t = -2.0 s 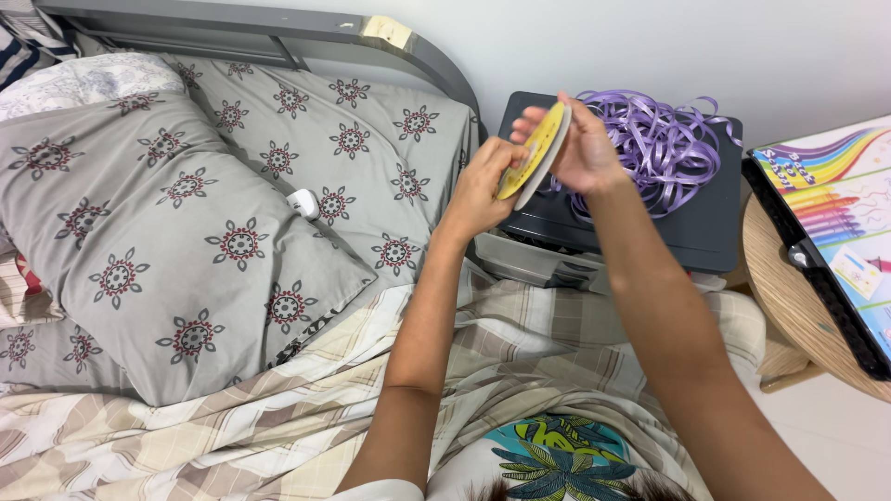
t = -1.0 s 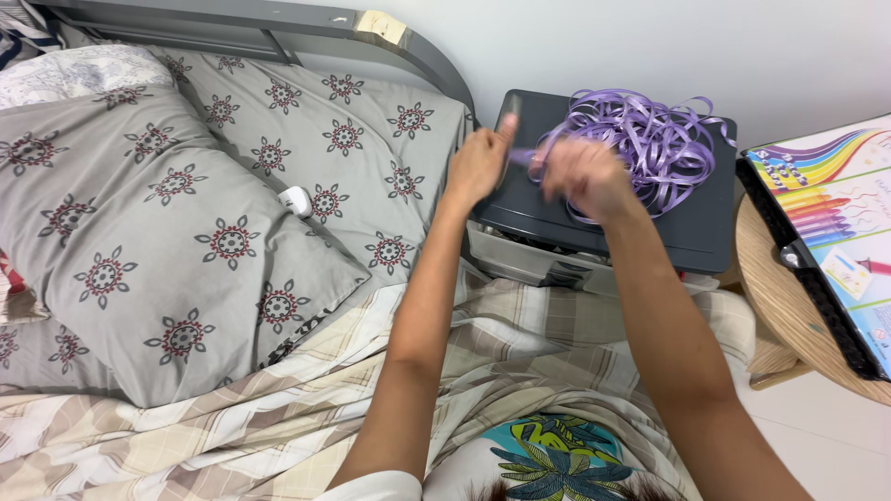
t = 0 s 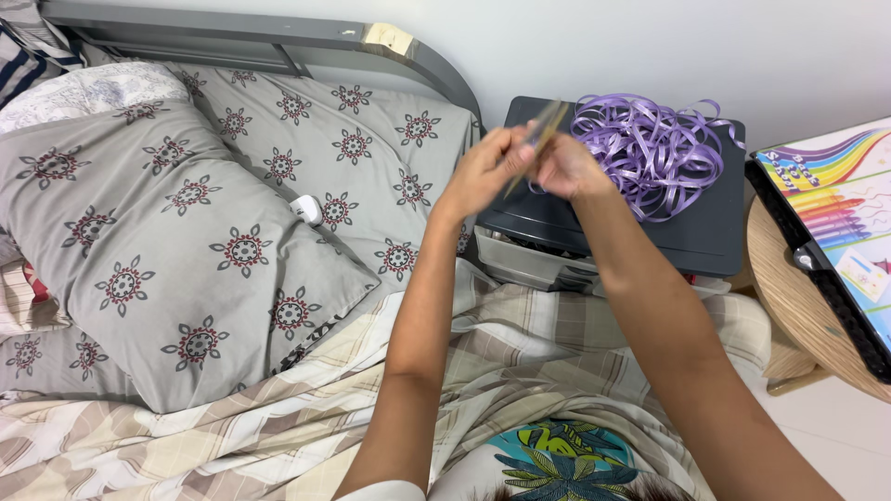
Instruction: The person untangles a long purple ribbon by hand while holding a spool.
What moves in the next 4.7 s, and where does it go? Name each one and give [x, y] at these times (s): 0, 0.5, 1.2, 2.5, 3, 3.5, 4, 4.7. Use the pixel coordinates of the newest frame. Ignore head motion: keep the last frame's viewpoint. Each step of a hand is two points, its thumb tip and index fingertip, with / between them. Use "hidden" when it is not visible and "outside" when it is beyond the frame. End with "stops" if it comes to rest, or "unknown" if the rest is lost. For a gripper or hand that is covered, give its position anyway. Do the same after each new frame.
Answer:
yellow cardboard ribbon spool: [535, 146] [511, 122] [508, 126] [531, 160] [501, 121] [496, 109] stops
left hand: [527, 150]/[519, 155] [488, 115]/[501, 131] [503, 132]/[497, 135] [527, 191]/[519, 169] [519, 154]/[494, 127] [513, 168]/[495, 109] [510, 159]/[486, 110] [506, 159]/[488, 107]
right hand: [537, 126]/[514, 135] [546, 187]/[535, 198] [562, 195]/[561, 207] [571, 105]/[560, 109] [590, 139]/[583, 157] [543, 152]/[514, 193] [553, 156]/[536, 162] [529, 136]/[492, 161]

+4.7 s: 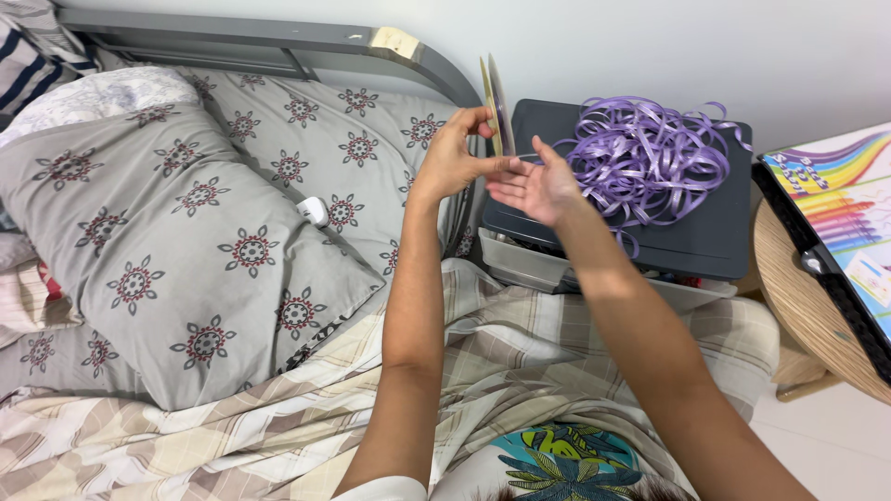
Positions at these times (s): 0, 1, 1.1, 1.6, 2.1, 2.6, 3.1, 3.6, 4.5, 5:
yellow cardboard ribbon spool: [497, 111] [523, 159] [514, 160] [479, 114] [498, 124] [503, 125] [525, 138] [514, 148] [520, 143] [541, 171]
long tangled purple ribbon: [645, 159] [649, 157] [648, 158] [640, 157] [641, 161] [637, 159] [641, 160] [639, 161] [638, 157] [627, 166]
left hand: [510, 164]/[493, 112] [525, 212]/[516, 172] [519, 204]/[503, 168] [500, 161]/[481, 125] [511, 179]/[495, 126] [513, 172]/[501, 131] [527, 191]/[523, 143] [520, 186]/[506, 156] [524, 171]/[517, 159] [535, 214]/[530, 181]
right hand: [534, 140]/[497, 166] [570, 90]/[551, 104] [602, 83]/[590, 97] [570, 176]/[569, 188] [530, 173]/[518, 180] [536, 180]/[538, 178] [536, 152]/[504, 177] [590, 121]/[577, 131] [572, 172]/[566, 176] [647, 90]/[629, 86]

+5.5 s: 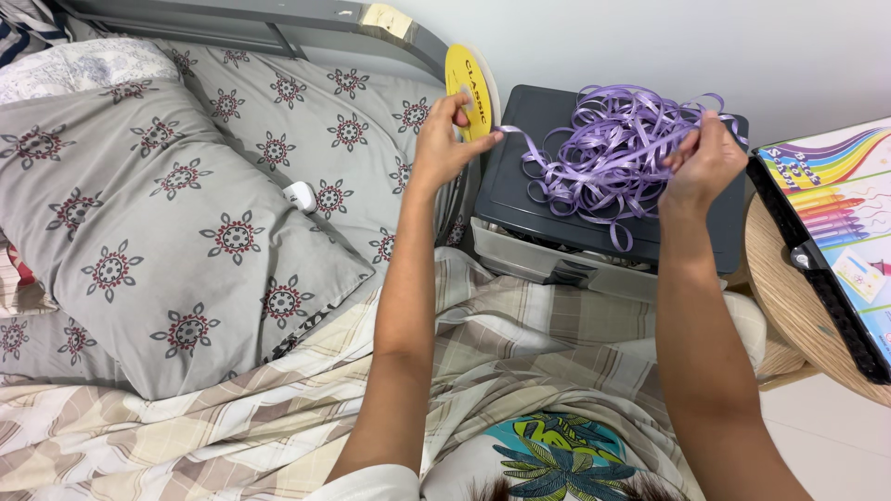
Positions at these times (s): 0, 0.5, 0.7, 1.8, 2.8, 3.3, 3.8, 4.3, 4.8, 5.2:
yellow cardboard ribbon spool: [471, 97] [517, 103] [524, 110] [537, 127] [548, 153] [541, 150] [526, 132] [522, 151] [517, 127] [522, 127]
long tangled purple ribbon: [621, 153] [652, 151] [651, 152] [643, 151] [648, 151] [652, 151] [638, 153] [646, 152] [637, 155] [635, 152]
left hand: [498, 139]/[469, 98] [520, 167]/[515, 105] [526, 175]/[522, 115] [524, 164]/[527, 134] [534, 180]/[537, 152] [531, 166]/[529, 152] [502, 113]/[513, 129] [520, 161]/[502, 162] [514, 147]/[505, 133] [520, 154]/[506, 133]
right hand: [708, 114]/[688, 143] [538, 123]/[547, 83] [531, 137]/[529, 100] [535, 148]/[535, 135] [563, 139]/[554, 129] [578, 98]/[520, 117] [534, 182]/[522, 200] [576, 137]/[561, 123] [530, 206]/[524, 221] [554, 179]/[550, 190]

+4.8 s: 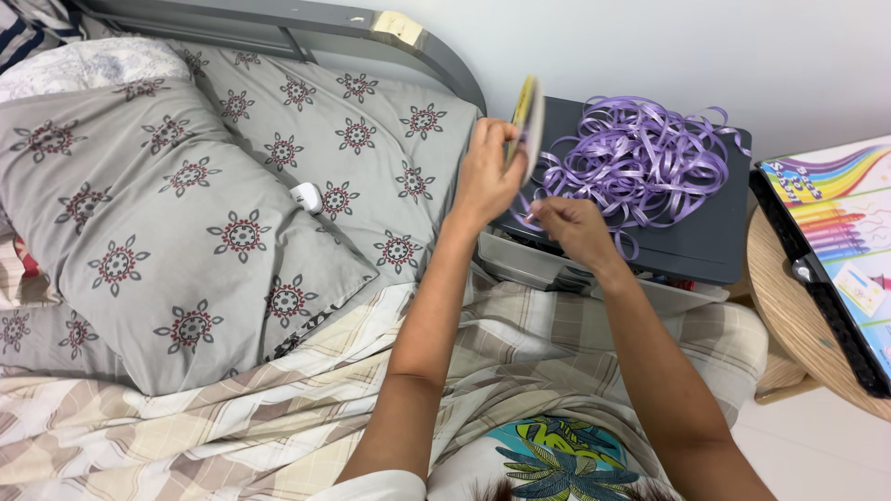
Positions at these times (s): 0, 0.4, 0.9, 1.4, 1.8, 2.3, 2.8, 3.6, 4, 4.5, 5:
yellow cardboard ribbon spool: [525, 129] [530, 129] [546, 150] [546, 145] [544, 142] [548, 168] [560, 167] [575, 158] [577, 147] [584, 129] [568, 132]
long tangled purple ribbon: [643, 160] [641, 157] [653, 159] [655, 158] [652, 160] [649, 157] [655, 164] [664, 158] [661, 163] [658, 160] [644, 164]
left hand: [521, 149]/[513, 135] [527, 156]/[514, 135] [527, 177]/[539, 144] [540, 182]/[532, 145] [534, 174]/[532, 143] [538, 198]/[533, 170] [554, 197]/[551, 169] [549, 204]/[568, 158] [561, 174]/[565, 144] [569, 138]/[565, 137] [569, 105]/[553, 122]
right hand: [535, 208]/[528, 223] [560, 182]/[555, 193] [592, 128]/[560, 133] [576, 135]/[568, 139] [551, 170]/[558, 133] [551, 183]/[549, 168] [567, 190]/[559, 196] [597, 163]/[585, 167] [580, 157]/[566, 151] [580, 137]/[568, 135] [582, 132]/[570, 136]

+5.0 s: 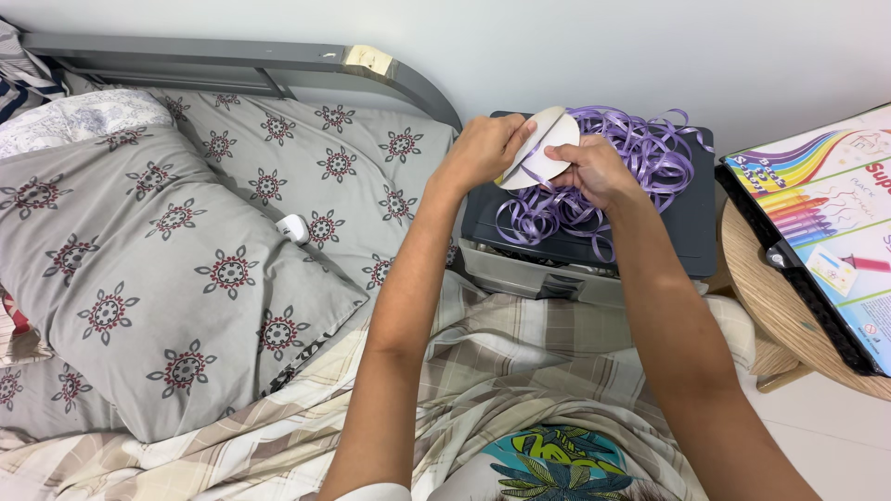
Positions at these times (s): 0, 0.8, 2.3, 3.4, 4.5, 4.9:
yellow cardboard ribbon spool: [537, 147] [533, 157] [534, 130] [499, 98] [545, 122] [544, 129]
left hand: [533, 122]/[521, 139] [545, 149]/[517, 153] [533, 112]/[517, 137] [506, 93]/[485, 117] [540, 102]/[523, 131] [537, 100]/[525, 143]
right hand: [551, 146]/[541, 150] [556, 153]/[552, 163] [541, 198]/[531, 218] [566, 165]/[553, 171] [569, 126]/[550, 143] [571, 127]/[549, 146]

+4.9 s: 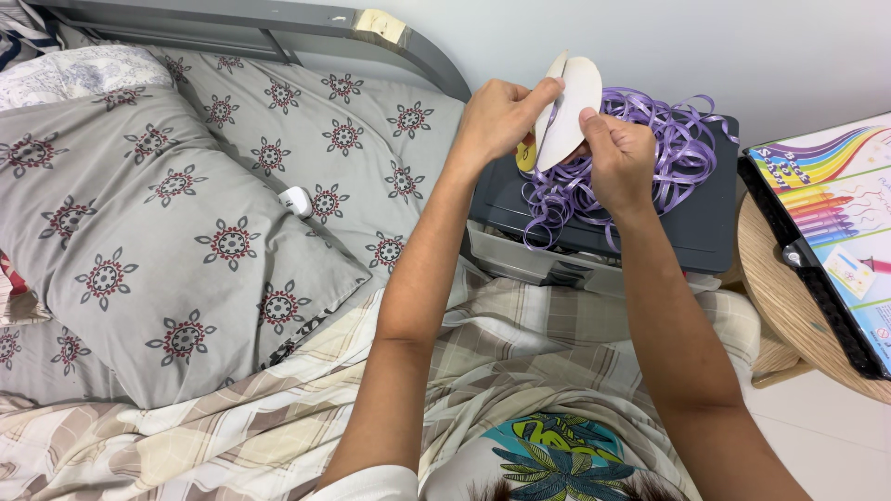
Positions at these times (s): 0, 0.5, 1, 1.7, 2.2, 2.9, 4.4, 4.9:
yellow cardboard ribbon spool: [560, 114] [537, 101] [543, 147] [548, 103] [530, 76] [561, 121] [541, 130] [510, 139]
long tangled purple ribbon: [633, 156] [631, 153] [621, 169] [624, 159] [629, 152] [613, 167] [604, 165] [603, 165]
left hand: [554, 83]/[538, 128] [548, 73]/[528, 117] [560, 122]/[521, 163] [545, 88]/[531, 121] [547, 58]/[521, 99] [561, 115]/[539, 129] [543, 121]/[520, 143] [502, 99]/[498, 140]
right hand: [588, 113]/[563, 132] [523, 182]/[521, 171] [580, 112]/[582, 112] [544, 139]/[537, 138] [526, 152]/[522, 155] [639, 63]/[611, 68] [636, 57]/[602, 55] [617, 81]/[604, 104]

